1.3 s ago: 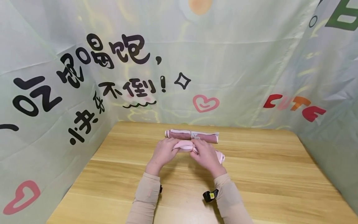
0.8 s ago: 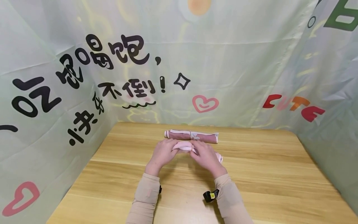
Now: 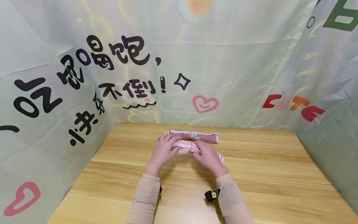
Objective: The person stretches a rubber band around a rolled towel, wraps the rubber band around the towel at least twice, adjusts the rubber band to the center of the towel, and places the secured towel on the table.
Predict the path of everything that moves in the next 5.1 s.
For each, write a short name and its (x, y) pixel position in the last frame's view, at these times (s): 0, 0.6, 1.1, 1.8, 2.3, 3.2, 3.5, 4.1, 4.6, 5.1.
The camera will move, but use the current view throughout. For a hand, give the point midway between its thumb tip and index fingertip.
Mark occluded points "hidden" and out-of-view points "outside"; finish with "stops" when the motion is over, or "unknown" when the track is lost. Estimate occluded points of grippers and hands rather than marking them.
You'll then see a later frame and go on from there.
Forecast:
right hand: (197, 149) (196, 147) (197, 150) (195, 149) (196, 155) (189, 151) (189, 152) (191, 153) (195, 151) (196, 148)

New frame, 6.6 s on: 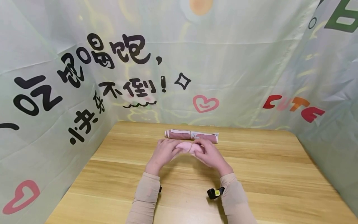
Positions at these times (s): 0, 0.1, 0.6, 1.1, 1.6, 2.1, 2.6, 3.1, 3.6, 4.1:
right hand: (197, 149) (196, 148) (194, 151) (194, 155) (196, 154) (197, 151) (198, 147) (198, 147) (197, 150) (194, 148)

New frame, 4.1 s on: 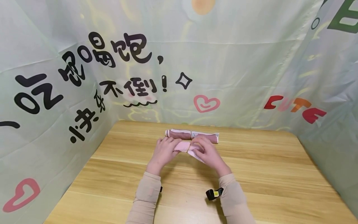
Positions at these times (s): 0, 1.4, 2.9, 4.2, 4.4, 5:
light pink rolled towel: (188, 147) (187, 146) (192, 143) stops
thin brown rubber band: (189, 147) (190, 146) (193, 143) stops
left hand: (185, 147) (186, 146) (179, 139) (182, 141) (182, 140) (185, 140)
right hand: (195, 148) (194, 152) (205, 144) stops

